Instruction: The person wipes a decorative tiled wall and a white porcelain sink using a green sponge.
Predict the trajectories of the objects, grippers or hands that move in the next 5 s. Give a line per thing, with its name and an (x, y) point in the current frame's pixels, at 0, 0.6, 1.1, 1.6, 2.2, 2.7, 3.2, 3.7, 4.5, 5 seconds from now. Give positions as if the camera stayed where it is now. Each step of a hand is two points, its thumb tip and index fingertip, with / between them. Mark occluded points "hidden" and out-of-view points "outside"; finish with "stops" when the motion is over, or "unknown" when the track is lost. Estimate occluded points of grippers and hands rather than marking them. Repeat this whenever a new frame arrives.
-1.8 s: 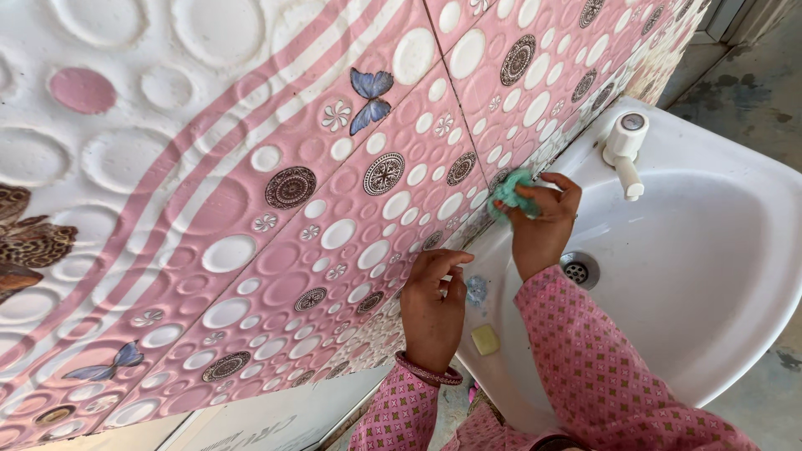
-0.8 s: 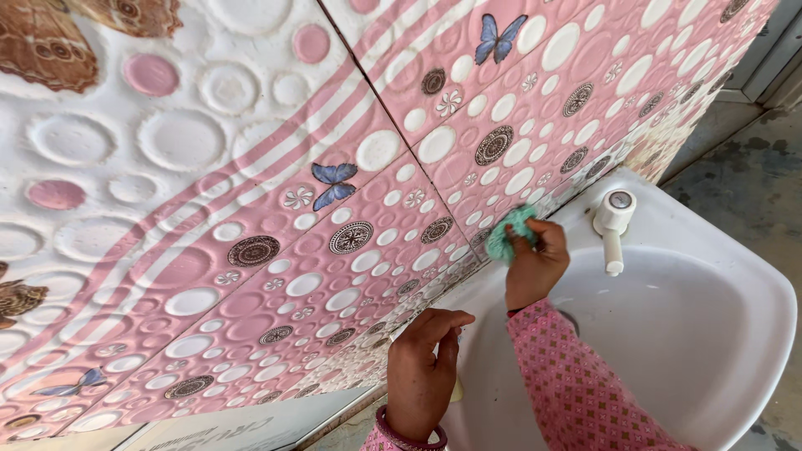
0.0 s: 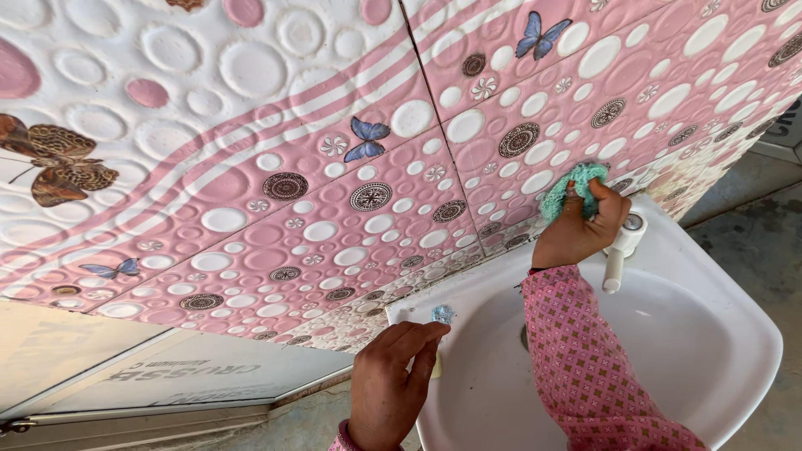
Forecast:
green mesh sponge: (573, 189) (535, 216) (536, 197) (572, 141) (585, 176) (503, 267) (527, 336) (489, 337) (413, 295) (475, 262)
left hand: (433, 342)/(442, 327) (452, 341)/(460, 330) (438, 370)/(448, 355) (412, 378)/(418, 366) (485, 367)/(488, 350) (528, 324)/(462, 270) (521, 358)/(512, 310) (513, 352)/(484, 322) (414, 307)/(398, 277) (460, 261)/(463, 248)
right hand: (569, 191)/(585, 186) (538, 220)/(534, 213) (533, 197)/(542, 188) (577, 164)/(580, 138) (588, 180)/(603, 166) (518, 260)/(503, 246) (536, 327)/(513, 319) (513, 338)/(511, 334) (506, 320)/(501, 322) (499, 255)/(480, 244)

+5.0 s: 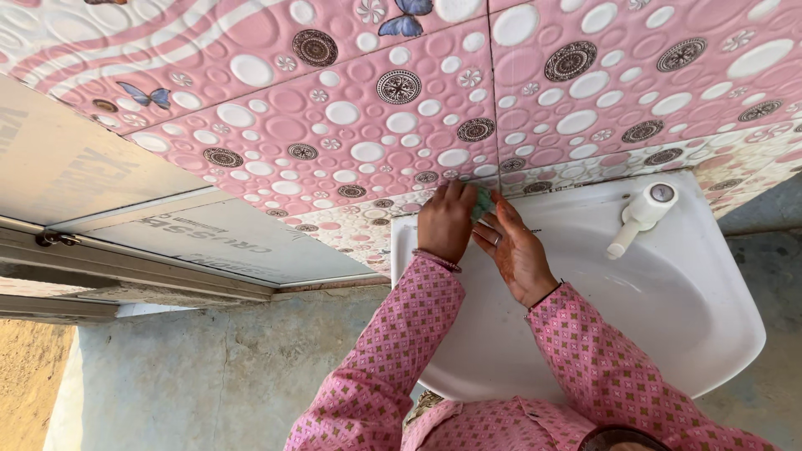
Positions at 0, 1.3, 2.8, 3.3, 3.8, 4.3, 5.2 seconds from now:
green mesh sponge: (477, 203) (478, 186) (564, 130) (554, 185) (574, 160) (559, 188) (584, 138)
left hand: (463, 198)/(470, 187) (504, 193)/(510, 171) (553, 159)/(563, 130) (556, 210)/(556, 195) (584, 182)/(591, 161) (552, 215)/(558, 193) (573, 169)/(584, 132)
right hand: (504, 201)/(488, 189) (503, 204)/(500, 199) (559, 179)/(583, 146) (543, 217)/(553, 206) (576, 196)/(553, 194) (539, 204)/(540, 213) (593, 185)/(608, 150)

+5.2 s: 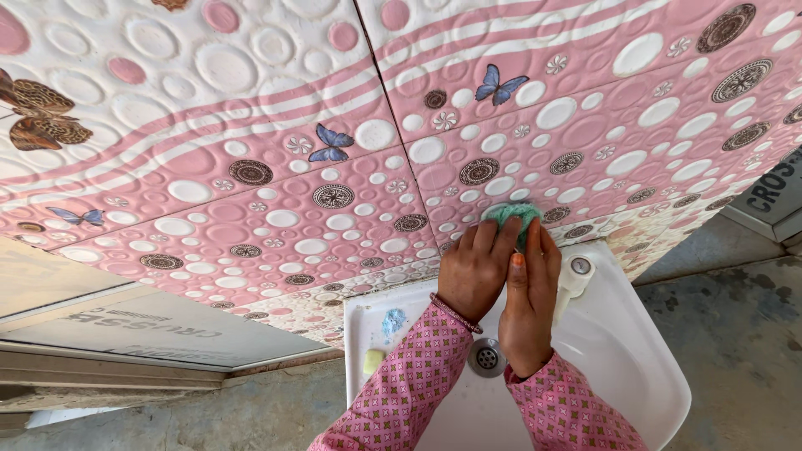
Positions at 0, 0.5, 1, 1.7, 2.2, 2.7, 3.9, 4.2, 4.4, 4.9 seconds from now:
green mesh sponge: (511, 222) (511, 234) (509, 253) (508, 260) (504, 260) (504, 239) (502, 271) (510, 245) (496, 276) (517, 266)
left hand: (507, 248)/(510, 217) (512, 257)/(512, 236) (511, 266)/(513, 246) (508, 288)/(507, 272) (514, 285)/(513, 265) (529, 267)/(529, 231) (530, 299)/(533, 274) (537, 283)/(537, 247) (528, 296)/(528, 273) (538, 282)/(533, 266)
right hand: (522, 264)/(533, 230) (519, 258)/(523, 239) (518, 268)/(512, 258) (516, 264)/(500, 269) (515, 263)/(501, 259) (539, 252)/(523, 240) (534, 266)/(518, 263) (554, 252)/(536, 245) (526, 262)/(508, 264) (527, 250)/(511, 246)

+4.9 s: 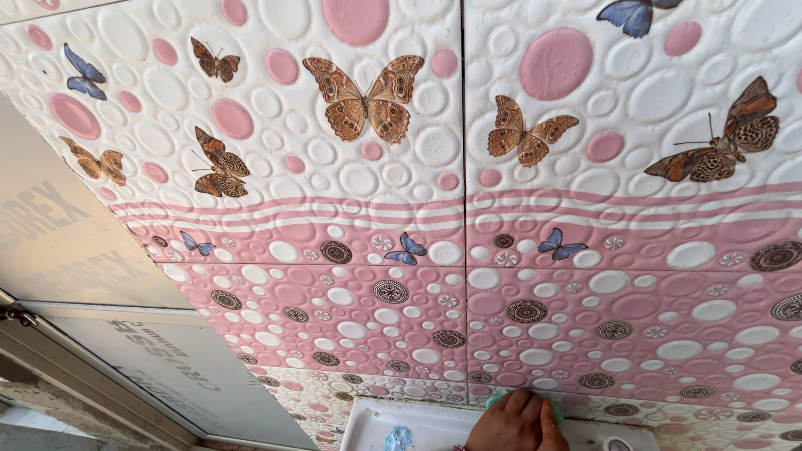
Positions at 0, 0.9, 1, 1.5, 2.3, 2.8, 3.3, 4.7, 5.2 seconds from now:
green mesh sponge: (523, 403) (530, 385) (523, 410) (537, 400) (513, 398) (502, 404) (506, 400) (503, 393) (488, 393)
left hand: (540, 427)/(540, 408) (539, 418)/(542, 392) (533, 429)/(534, 403) (529, 422)/(539, 394) (507, 429)/(514, 402) (503, 434)/(508, 419) (504, 429)/(513, 406) (493, 412)/(499, 394) (480, 418)/(487, 399)
right hand: (537, 392)/(522, 382) (549, 395)/(527, 382) (541, 397)/(515, 387) (546, 404)/(526, 397) (521, 400)/(502, 399) (518, 398)/(496, 399) (519, 405)/(500, 405) (505, 389)/(495, 380) (501, 396)/(495, 385)

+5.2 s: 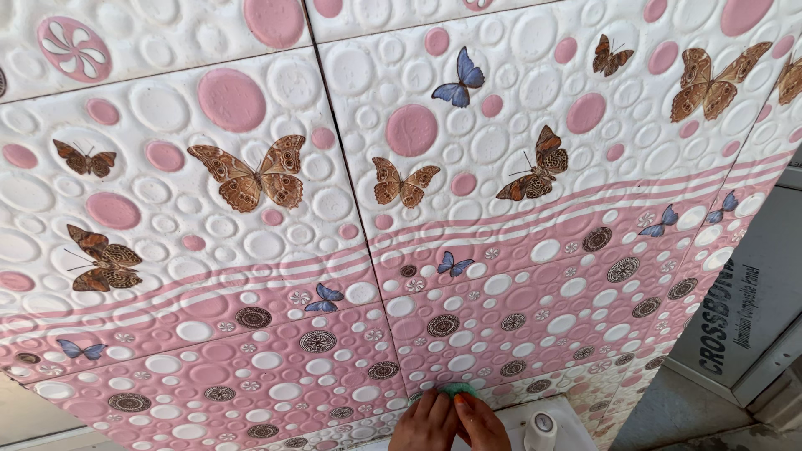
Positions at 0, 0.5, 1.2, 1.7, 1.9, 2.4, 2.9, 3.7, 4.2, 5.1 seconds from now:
green mesh sponge: (451, 395) (451, 395) (444, 413) (460, 402) (459, 393) (472, 387) (485, 381) (467, 342) (468, 341) (424, 366)
left hand: (450, 423)/(450, 402) (449, 424)/(449, 403) (449, 431)/(453, 411) (460, 426)/(462, 414) (462, 419)/(465, 405) (478, 414)/(482, 396) (486, 404)/(487, 391) (450, 370)/(456, 360) (408, 370)/(417, 362) outside
right hand: (464, 392)/(456, 384) (462, 404)/(456, 396) (459, 408)/(452, 404) (474, 402)/(462, 398) (482, 397)/(471, 387) (489, 400)/(480, 386) (496, 389)/(496, 374) (470, 381)/(477, 350) (446, 356)/(476, 329) (395, 371)/(445, 347)

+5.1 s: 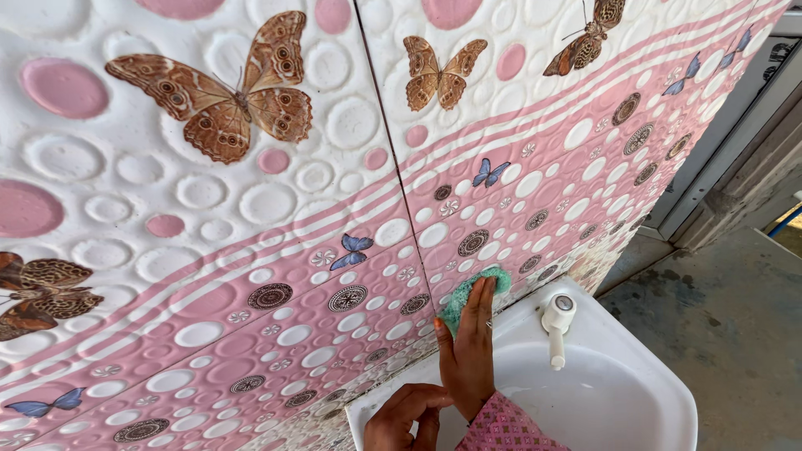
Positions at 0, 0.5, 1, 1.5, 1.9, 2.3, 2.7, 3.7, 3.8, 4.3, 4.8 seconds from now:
green mesh sponge: (472, 298) (529, 273) (556, 240) (496, 310) (431, 350) (406, 358) (293, 347) (337, 408) (311, 389) (336, 400) (363, 394)
left hand: (432, 408)/(446, 397) (433, 414)/(444, 404) (441, 431)/(452, 420) (472, 402)/(458, 361) (428, 367)/(420, 328) (421, 381)/(424, 364) (303, 373)/(302, 355) (334, 422)/(338, 396) (312, 408)/(308, 390) (334, 419)/(335, 392) (364, 403)/(364, 380)
right hand: (443, 312)/(489, 272) (484, 285)/(540, 253) (500, 269)/(565, 225) (509, 320)/(505, 300) (506, 378)/(475, 359) (480, 402)/(458, 399) (474, 409)/(454, 408) (441, 430)/(423, 422) (440, 430)/(424, 423) (485, 417)/(468, 412) (493, 418)/(476, 413)

